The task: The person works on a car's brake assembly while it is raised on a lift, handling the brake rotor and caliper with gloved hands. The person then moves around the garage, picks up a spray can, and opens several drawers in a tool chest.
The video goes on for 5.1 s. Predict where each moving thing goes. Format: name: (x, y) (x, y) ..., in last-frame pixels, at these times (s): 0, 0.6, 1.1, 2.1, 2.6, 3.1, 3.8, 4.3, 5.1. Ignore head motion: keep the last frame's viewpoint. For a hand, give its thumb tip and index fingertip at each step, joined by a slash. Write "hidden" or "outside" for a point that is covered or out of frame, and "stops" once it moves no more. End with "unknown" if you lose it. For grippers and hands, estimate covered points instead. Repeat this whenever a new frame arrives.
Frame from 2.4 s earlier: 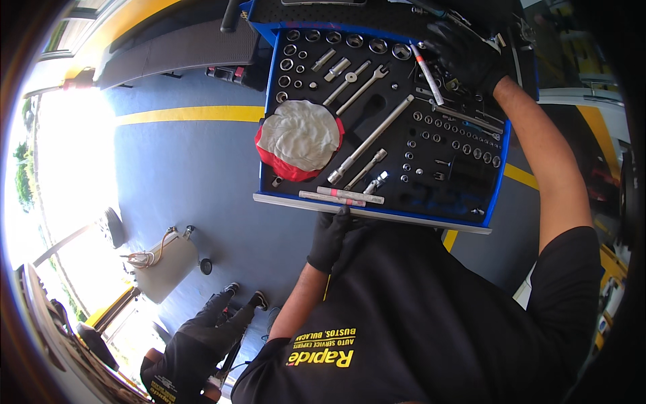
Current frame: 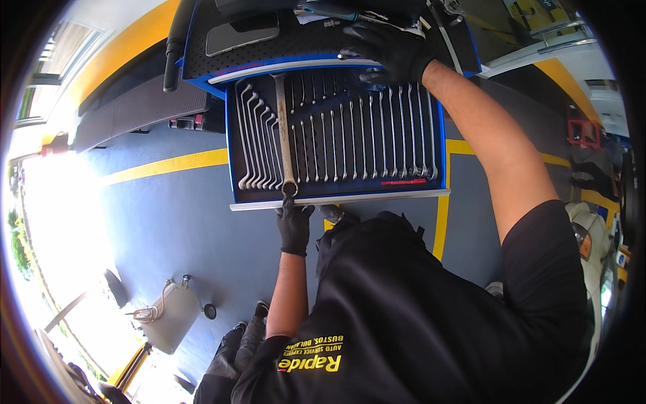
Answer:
blue drawer of wrenches: (336, 136) (313, 76) stops
blue drawer of pliers: hidden (311, 85) (331, 128) (329, 94) (317, 84) stops
blue drawer of screwdrivers and locking pliers: hidden hidden hidden hidden (332, 120) (332, 146) (319, 91) stops
blue drawer of deep sockets and bits: hidden hidden hidden hidden hidden hidden (326, 101) (330, 107) (329, 137)
left hand: (310, 209)/(291, 189) (278, 89)/(282, 81) (303, 179)/(295, 171) (304, 107)/(299, 101) (300, 147)/(305, 149) (316, 203)/(309, 198) (318, 99)/(315, 97) (318, 115)/(315, 110) (326, 183)/(324, 187)
right hand: (365, 73)/(343, 43) (367, 77)/(347, 49) (367, 71)/(345, 49) (365, 71)/(343, 54) (366, 68)/(343, 49) (361, 56)/(353, 30) (372, 63)/(346, 54) stops

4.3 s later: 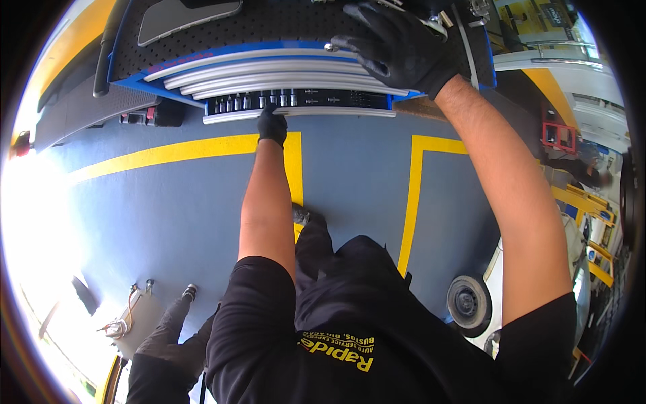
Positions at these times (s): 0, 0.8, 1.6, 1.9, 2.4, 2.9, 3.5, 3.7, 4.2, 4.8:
blue drawer of deep sockets and bits: (300, 103) (296, 139) (288, 92) stops
blue drawer with hammer and red caps: hidden hidden (294, 100) (297, 117) (297, 152) (295, 129) (289, 99) stops
deep blue drawer with cardboard box and tool case: (297, 110) (297, 110) (297, 110) (297, 110) (297, 110) (297, 110) (297, 110) (295, 110) (293, 120) (294, 147)
left hand: (283, 111)/(281, 104) (291, 189)/(289, 194) (287, 102)/(280, 101) (273, 129)/(279, 128) (295, 201)/(289, 199) (293, 164)/(289, 159) (283, 117)/(285, 118) (286, 115)/(277, 110) (286, 145)/(276, 125) (297, 190)/(273, 189)
right hand: (368, 52)/(338, 38) (364, 54)/(339, 38) (360, 43)/(335, 38) (364, 45)/(331, 41) (367, 51)/(338, 32) (368, 53)/(336, 33) (368, 48)/(346, 46) (367, 52)/(351, 45) (383, 48)/(364, 28) (389, 48)/(367, 37)

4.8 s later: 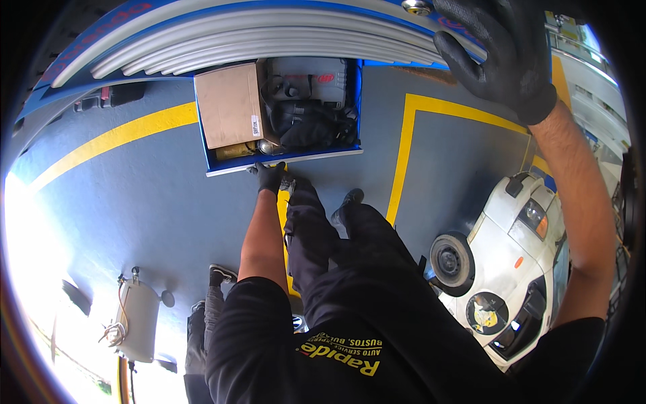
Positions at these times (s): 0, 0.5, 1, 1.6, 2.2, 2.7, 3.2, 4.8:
deep blue drawer with cardboard box and tool case: (280, 113) (286, 114) (286, 114) (286, 114) (286, 114) (283, 112) (279, 108) (281, 93)
black fabric bag with straps: (308, 125) (317, 131) (316, 132) (315, 129) (315, 124) (316, 112) stops
left hand: (284, 161)/(255, 160) (315, 140)/(312, 117) (312, 144)/(307, 122) (314, 162)/(315, 135) (298, 156)/(292, 151) (283, 138)/(279, 135) (281, 132)/(259, 136) (273, 154)/(265, 159)

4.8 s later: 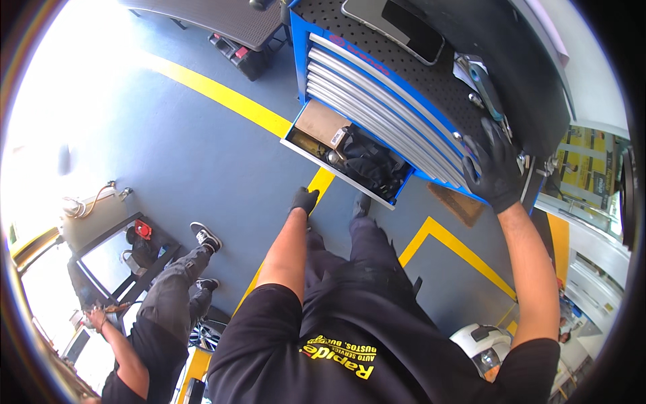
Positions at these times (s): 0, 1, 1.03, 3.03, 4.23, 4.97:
left hand: (318, 191)/(307, 192) (345, 250)/(336, 248) (352, 245)/(343, 243) (373, 304)/(370, 302) (378, 368)/(378, 364) (318, 396)/(319, 393)
right hand: (472, 156)/(471, 133) (463, 167)/(466, 133) (463, 167)/(466, 134) (381, 253)/(358, 254) (326, 403)/(323, 396) outside

